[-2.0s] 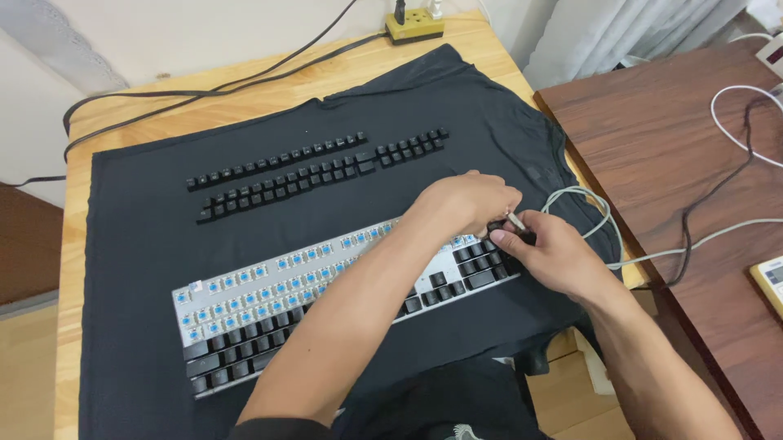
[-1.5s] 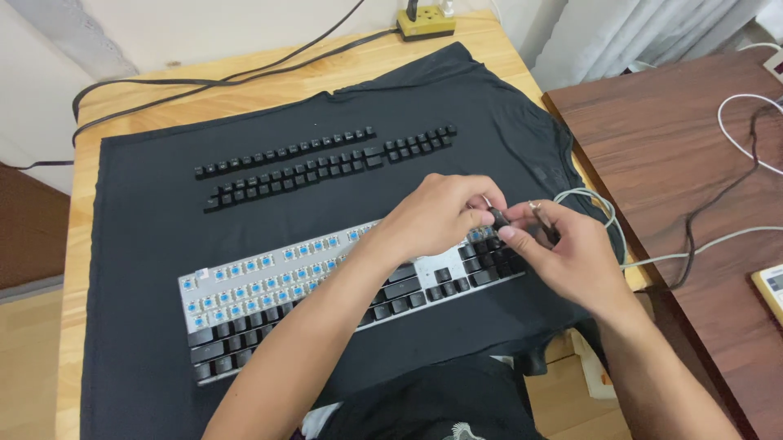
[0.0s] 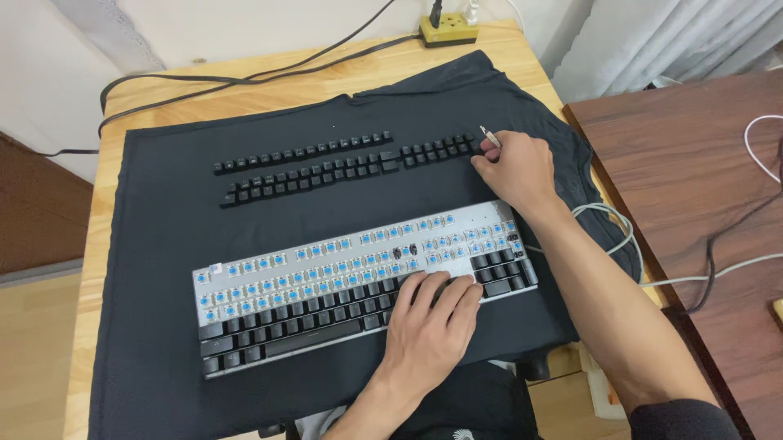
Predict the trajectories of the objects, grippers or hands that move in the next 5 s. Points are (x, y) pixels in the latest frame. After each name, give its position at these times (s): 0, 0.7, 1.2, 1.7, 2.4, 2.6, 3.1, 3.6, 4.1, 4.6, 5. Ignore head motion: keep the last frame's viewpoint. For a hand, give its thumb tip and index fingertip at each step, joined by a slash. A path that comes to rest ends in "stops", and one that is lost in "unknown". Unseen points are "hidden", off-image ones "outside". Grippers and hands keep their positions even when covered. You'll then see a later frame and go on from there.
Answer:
slim metal prying tool: (489, 137) (575, 185) (558, 228) (550, 231) (527, 248) (532, 251) (557, 278) (533, 305) (532, 302) (530, 310) (528, 318)
small black keycap: hidden (506, 256) (506, 256) (506, 256) hidden hidden hidden (480, 304) (478, 300) (477, 295) (475, 291)
left hand: (472, 292)/(477, 289) (471, 300)/(482, 293) (483, 294)/(489, 281) (482, 296)/(489, 280) (487, 296)/(495, 275) (485, 300)/(495, 277) (489, 300)/(491, 281) (497, 304)/(478, 290) (482, 303)/(478, 288) (478, 302)/(479, 291) (464, 300)/(468, 293)
right hand: (481, 159)/(485, 154) (547, 202)/(555, 158) (543, 237)/(544, 226) (535, 239)/(533, 229) (515, 249)/(507, 255) (520, 249)/(508, 253) (528, 270)/(524, 272) (499, 301)/(495, 298) (492, 300)/(494, 292) (525, 295)/(505, 304) (477, 308)/(481, 286)

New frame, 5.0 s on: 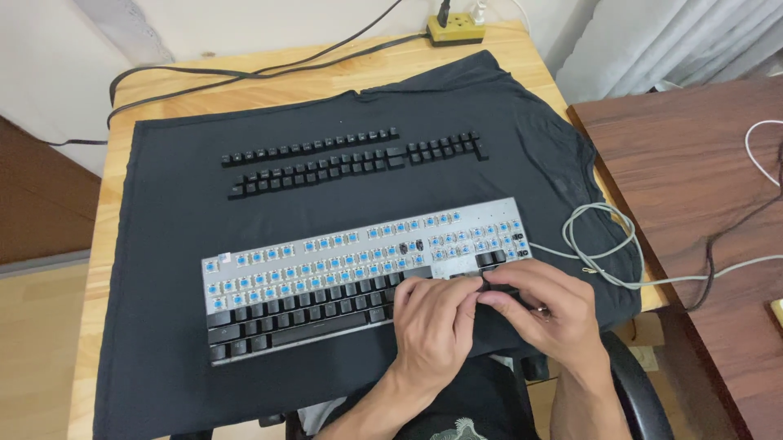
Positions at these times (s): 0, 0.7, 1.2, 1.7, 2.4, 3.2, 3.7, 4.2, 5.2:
slim metal prying tool: (536, 308) (527, 156) (490, 150) (493, 148) (557, 221) (556, 230) (545, 231) (515, 248) (523, 247)
small black keycap: (485, 281) (495, 153) (480, 152) stops
left hand: (473, 290)/(477, 282) (484, 285)/(490, 276) (481, 284)/(487, 273) (482, 283)/(487, 274) (483, 289)/(486, 286) (485, 293)/(487, 287) (481, 291)/(484, 287) (494, 287)/(487, 262) (496, 298)/(489, 246)
right hand: (485, 298)/(489, 277) (497, 161)/(495, 146) (481, 159)/(475, 143) (478, 158)/(476, 141) (537, 229)/(533, 206) (537, 234)/(521, 237) (528, 238)/(515, 244) (502, 251)/(502, 247) (506, 243)/(499, 250)

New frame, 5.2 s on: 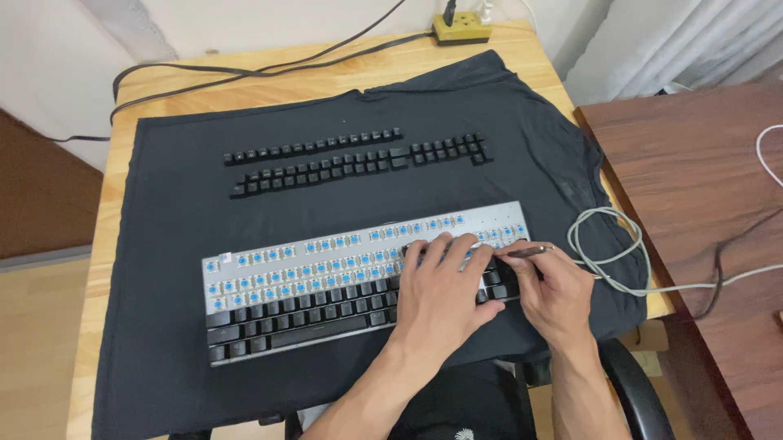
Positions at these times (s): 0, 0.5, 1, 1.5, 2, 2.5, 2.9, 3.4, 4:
slim metal prying tool: (524, 252) (573, 257) (549, 274) (577, 296) (525, 286) (539, 225) (486, 157) (478, 156) (532, 207)
small black keycap: hidden hidden (488, 268) (484, 267) (480, 258) (498, 208) (477, 159) (471, 160) (465, 159)
left hand: (495, 303)/(489, 250) (498, 306)/(488, 246) (499, 279)/(492, 259) (486, 274)/(494, 251) (472, 269)/(478, 243) (481, 283)/(483, 263) (481, 291)/(478, 288) stops
right hand: (507, 248)/(500, 255) (535, 246)/(531, 253) (506, 264)/(508, 266) (525, 260)/(539, 266) (483, 264)/(478, 252) (497, 218)/(505, 201) (482, 165)/(479, 154) (474, 161)/(471, 154) (510, 223)/(505, 215)

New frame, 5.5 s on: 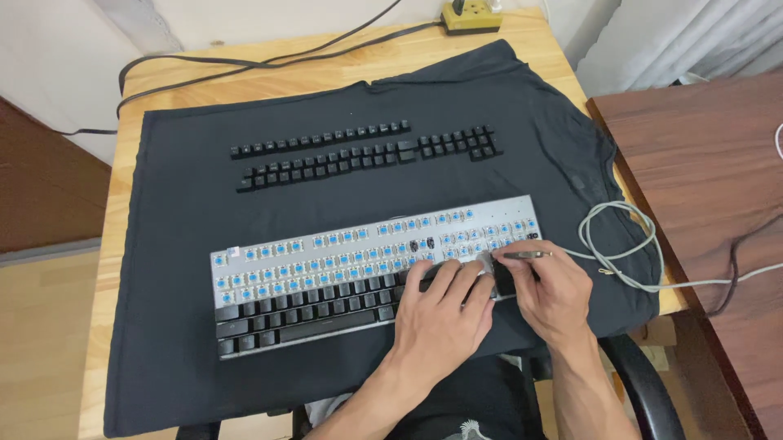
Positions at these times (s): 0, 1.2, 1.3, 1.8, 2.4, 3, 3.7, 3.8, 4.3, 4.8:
slim metal prying tool: (521, 254) (527, 315) (529, 315) (537, 310) (585, 314) (514, 310) (515, 296) (514, 297) (547, 192) (480, 148)
small black keycap: hidden (475, 296) (476, 296) (483, 295) hidden hidden (482, 273) (482, 272) (517, 178) (472, 152)
left hand: (488, 296)/(485, 278) (490, 292)/(475, 286) (493, 293)/(476, 285) (496, 293)/(480, 287) (488, 287)/(482, 284) (466, 282)/(472, 275) (464, 283)/(473, 270) (461, 285)/(472, 270) (485, 290)/(487, 289) (480, 286)/(483, 289)
right hand: (508, 255)/(499, 256) (491, 303)/(487, 296) (492, 304)/(492, 296) (498, 302)/(499, 292) (546, 294)/(535, 290) (482, 293)/(483, 274) (492, 276)/(487, 264) (492, 277)/(484, 263) (515, 183)/(514, 169) (479, 154)/(476, 144)

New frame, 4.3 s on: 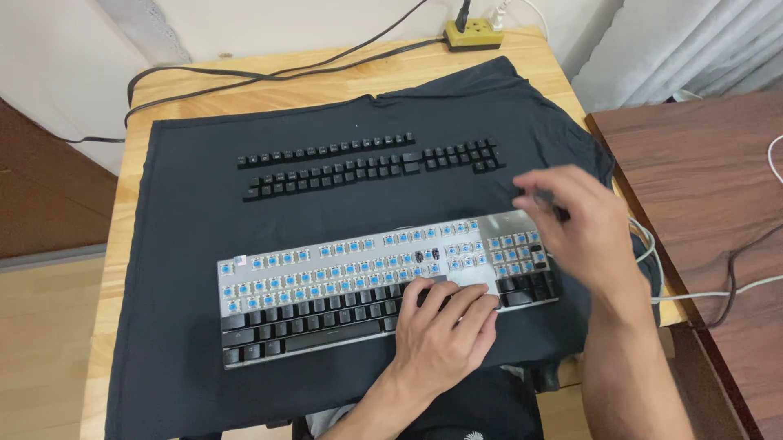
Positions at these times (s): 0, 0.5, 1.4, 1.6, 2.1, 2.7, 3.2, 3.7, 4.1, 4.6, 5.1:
slim metal prying tool: (551, 207) (483, 162) (490, 141) (534, 176) (515, 246) (443, 285) (438, 277) (434, 270) (436, 269) (442, 267) (445, 252)
small black keycap: (521, 193) (475, 166) (468, 168) stops
wide black keycap: hidden hidden hidden hidden (438, 284) hidden hidden hidden hidden hidden (430, 262)
left hand: (490, 303)/(492, 302) (485, 298)/(488, 301) (489, 300)/(490, 302) (493, 301)/(496, 305) (428, 282)/(429, 263) (423, 297)/(423, 283) (421, 302)/(414, 274) (420, 301)/(412, 273) (417, 301)/(409, 270) (418, 300)/(409, 274) (426, 277)/(418, 265)
right hand: (519, 198)/(518, 184) (481, 168)/(478, 158) (485, 168)/(484, 138) (532, 185)/(504, 157) (512, 249)/(487, 234) (439, 297)/(444, 273) (444, 293)/(450, 276) (438, 285)/(451, 265) (435, 288)/(450, 267) (434, 290)/(448, 273) (432, 276)/(443, 267)

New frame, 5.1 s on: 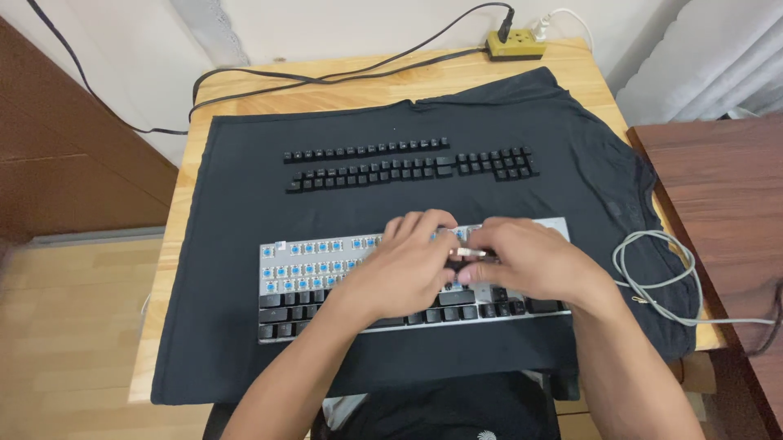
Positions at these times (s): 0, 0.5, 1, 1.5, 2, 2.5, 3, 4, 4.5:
slim metal prying tool: (471, 253) (463, 244) (487, 165) (456, 182) (479, 159) (492, 207) (466, 260) (435, 283) (474, 275)
wide black keycap: (456, 259) (442, 226) (477, 160) (445, 183) stops
left hand: (451, 275)/(444, 263) (438, 232)/(439, 217) (425, 233)/(424, 218) (428, 237)/(426, 221) (428, 237)/(426, 223) (421, 268)/(432, 266) (420, 273)/(421, 273) (412, 289)/(415, 282) (414, 292)/(420, 281)
right hand: (457, 274)/(468, 267) (467, 243)/(454, 223) (492, 176)/(487, 156) (463, 188)/(455, 174) (471, 172)/(470, 153) (475, 232)/(475, 213) (448, 270)/(441, 254) (431, 288)/(426, 285) (453, 279)/(444, 276)

